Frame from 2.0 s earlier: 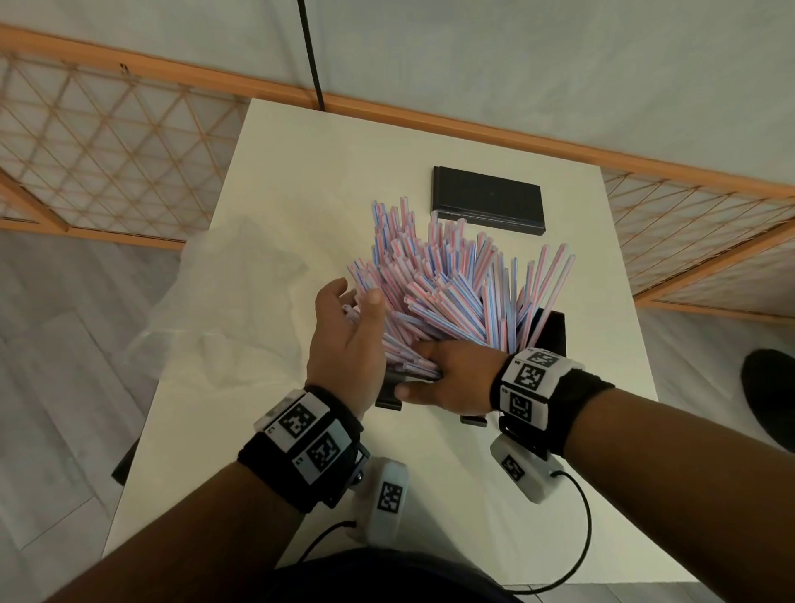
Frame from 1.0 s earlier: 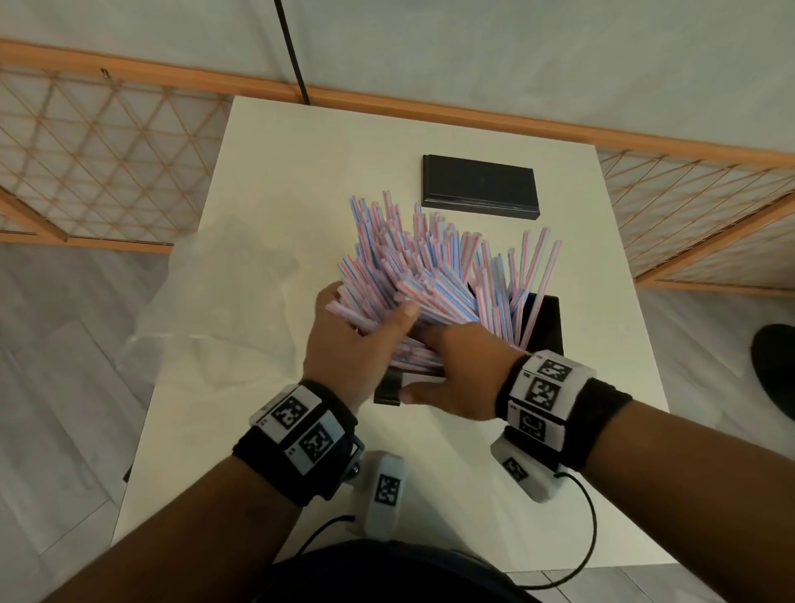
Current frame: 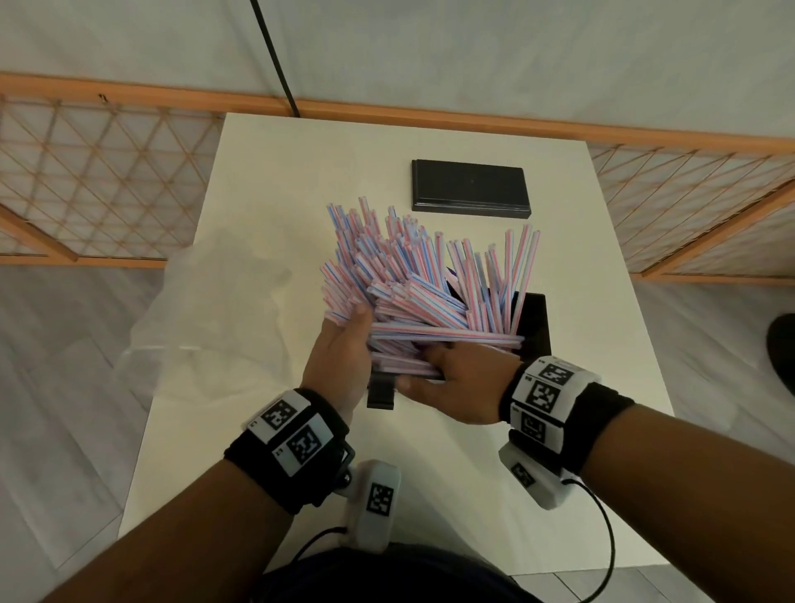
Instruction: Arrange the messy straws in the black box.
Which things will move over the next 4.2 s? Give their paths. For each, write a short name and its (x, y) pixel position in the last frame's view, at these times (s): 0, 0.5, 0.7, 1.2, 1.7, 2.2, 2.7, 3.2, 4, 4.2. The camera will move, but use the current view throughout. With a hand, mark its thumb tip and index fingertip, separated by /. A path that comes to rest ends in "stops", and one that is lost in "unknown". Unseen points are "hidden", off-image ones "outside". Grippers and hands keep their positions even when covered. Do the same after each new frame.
bunch of pink and blue striped straws: (410, 290) (406, 292) (411, 297) (399, 294) (386, 291) (395, 299) (395, 299) (396, 297) (381, 286) (386, 287)
left hand: (360, 298)/(366, 297) (358, 274)/(341, 282) (352, 288)/(343, 288) (356, 283)/(348, 290) (330, 260)/(339, 295) (324, 275)/(337, 290) (330, 270)/(347, 290) (332, 266)/(346, 291) (352, 261)/(350, 277) (351, 264)/(340, 278)
right hand: (397, 378)/(417, 359) (435, 369)/(453, 367) (484, 345)/(518, 342) (453, 345)/(483, 335) (423, 328)/(430, 313) (509, 348)/(509, 295) (461, 331)/(457, 280) (460, 351)/(475, 315) (429, 326)/(417, 283) (420, 317)/(422, 277)

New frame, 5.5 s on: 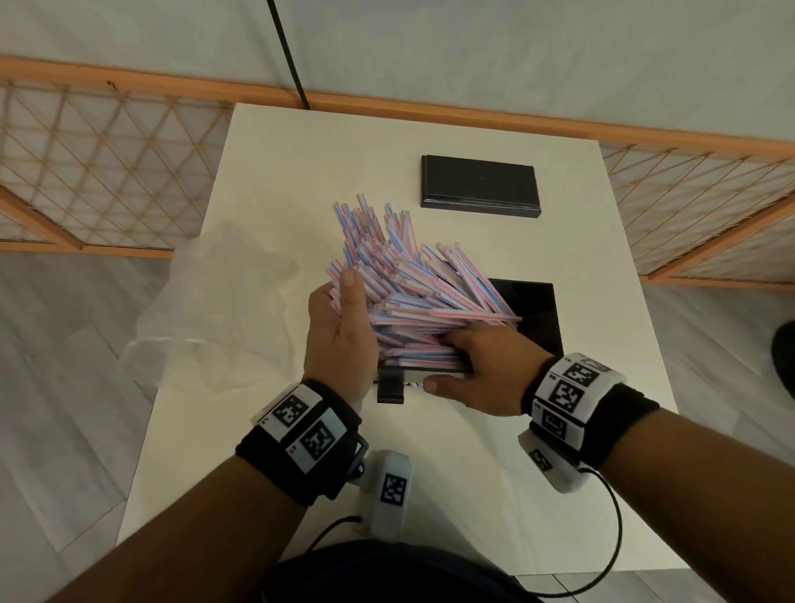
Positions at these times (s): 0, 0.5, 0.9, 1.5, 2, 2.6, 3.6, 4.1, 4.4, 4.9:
left hand: (345, 274)/(353, 284) (355, 263)/(358, 286) (370, 268)/(367, 280) (342, 260)/(344, 268) (339, 274)/(358, 286) (346, 276)/(360, 290) (347, 277)/(361, 291) (348, 279)/(352, 286) (350, 273)/(354, 282) (350, 273)/(360, 293)
right hand: (421, 382)/(432, 353) (410, 383)/(429, 354) (394, 385)/(404, 334) (388, 369)/(419, 324) (505, 417)/(516, 410) (477, 346)/(499, 322) (466, 300)/(483, 286) (464, 344)/(488, 318) (464, 336)/(475, 323) (478, 309)/(493, 290)

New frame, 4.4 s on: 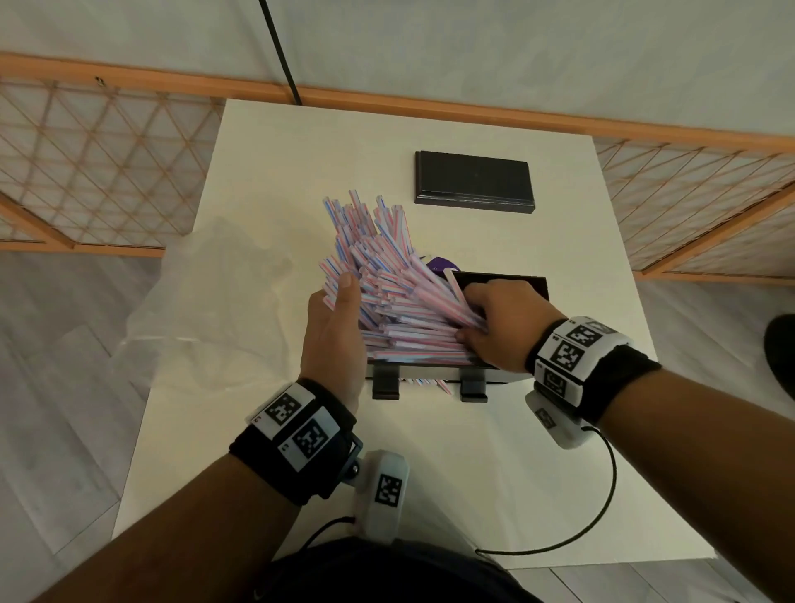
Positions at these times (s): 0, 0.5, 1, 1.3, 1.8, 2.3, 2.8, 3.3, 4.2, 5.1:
bunch of pink and blue striped straws: (397, 288) (397, 290) (400, 289) (400, 286) (400, 281) (397, 280) (398, 281) (401, 282) (395, 273) (396, 270)
left hand: (342, 270)/(347, 279) (342, 269)/(353, 290) (359, 273)/(361, 276) (354, 271)/(357, 273) (357, 272)/(364, 279) (363, 277)/(364, 277) (379, 282)/(363, 283) (373, 282)/(369, 271) (401, 300)/(367, 280) (399, 292)/(383, 269)
right hand: (458, 332)/(468, 319) (471, 305)/(486, 285) (437, 392)/(439, 361) (426, 385)/(427, 358) (424, 381)/(426, 355) (412, 382)/(416, 350) (419, 380)/(449, 340) (417, 392)/(420, 357) (388, 376)/(396, 346) (370, 376)/(378, 323)

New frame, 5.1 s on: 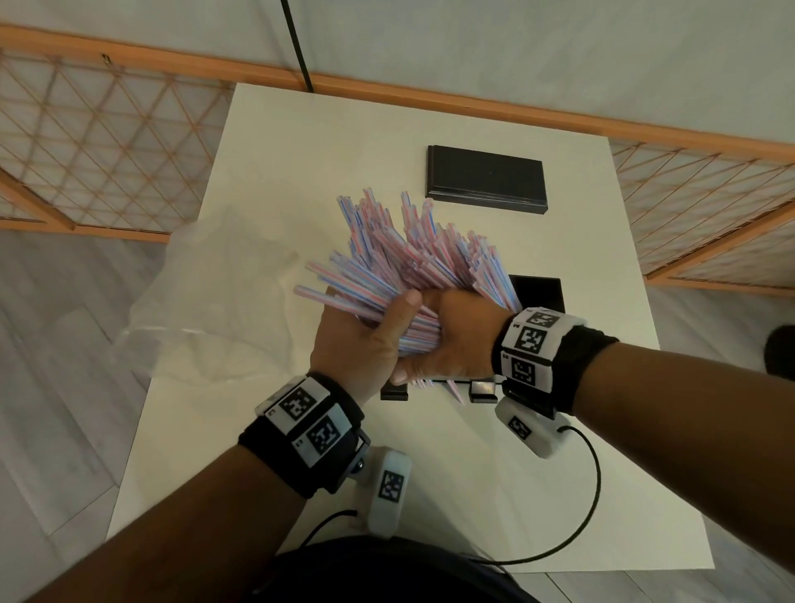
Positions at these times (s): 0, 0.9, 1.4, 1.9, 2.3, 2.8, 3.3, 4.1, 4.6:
bunch of pink and blue striped straws: (410, 269) (418, 279) (417, 278) (415, 274) (424, 273) (425, 277) (421, 278) (418, 272) (427, 279)
left hand: (413, 292)/(396, 268) (400, 277)/(383, 275) (350, 270)/(342, 262) (365, 260)/(348, 254) (410, 281)/(375, 275) (422, 272)/(373, 257) (417, 276)/(371, 259) (410, 274)/(384, 260) (392, 263)/(360, 267)
right hand: (380, 377)/(388, 322) (438, 401)/(449, 373) (420, 390)/(414, 338) (396, 386)/(400, 332) (415, 377)/(438, 343) (437, 380)/(480, 364) (419, 395)/(416, 339) (396, 383)/(401, 335) (436, 371)/(457, 343)

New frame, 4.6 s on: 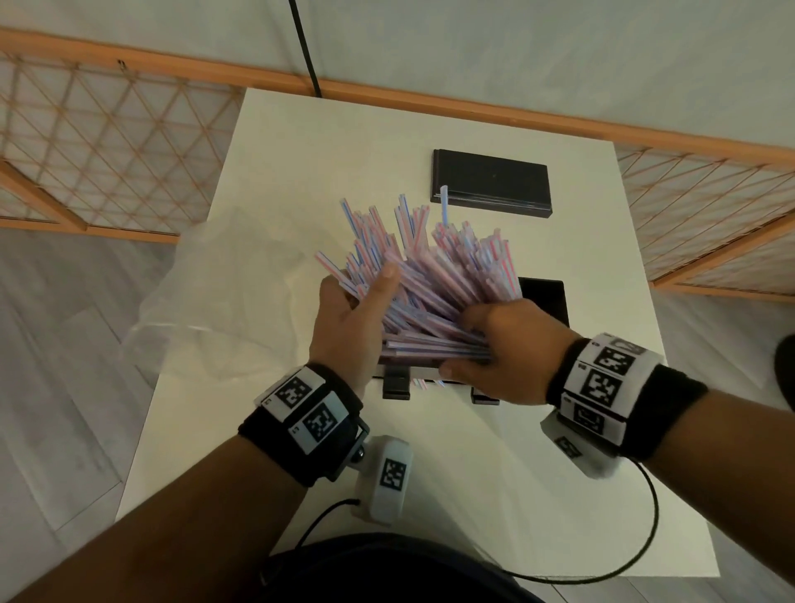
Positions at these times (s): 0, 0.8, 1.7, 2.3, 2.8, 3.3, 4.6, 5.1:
left hand: (395, 262)/(364, 267) (392, 272)/(384, 264) (400, 267)/(388, 252) (387, 267)/(389, 274) (397, 279)/(389, 270) (400, 276)/(396, 270) (408, 291)/(397, 307) (410, 281)/(390, 270)
right hand: (439, 370)/(460, 343) (414, 388)/(419, 348) (430, 386)/(409, 343) (440, 377)/(446, 344) (422, 392)/(430, 361) (430, 389)/(424, 347) (445, 382)/(465, 345) (427, 396)/(448, 374)

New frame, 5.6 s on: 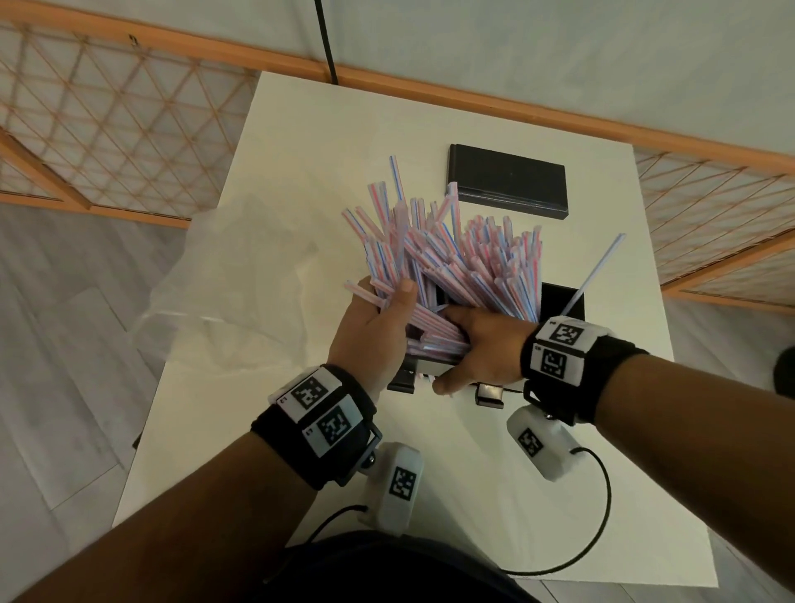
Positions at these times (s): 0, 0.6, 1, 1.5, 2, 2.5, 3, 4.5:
bunch of pink and blue striped straws: (447, 269) (447, 266) (455, 268) (456, 284) (457, 286) (465, 290) (465, 297) (455, 293)
single pink striped straw: hidden hidden hidden (478, 404) (478, 404) (478, 404) (470, 393) (550, 354)
left hand: (408, 279)/(412, 283) (434, 281)/(412, 255) (443, 286)/(411, 265) (431, 277)/(410, 265) (428, 263)/(413, 254) (448, 261)/(415, 251) (438, 262)/(412, 257) (429, 273)/(402, 275)
right hand: (429, 392)/(423, 326) (410, 376)/(410, 316) (412, 354)/(431, 316) (556, 326)/(590, 330) (502, 271)/(513, 259) (524, 391)/(532, 407) (457, 390)/(468, 387) (529, 382)/(554, 400)

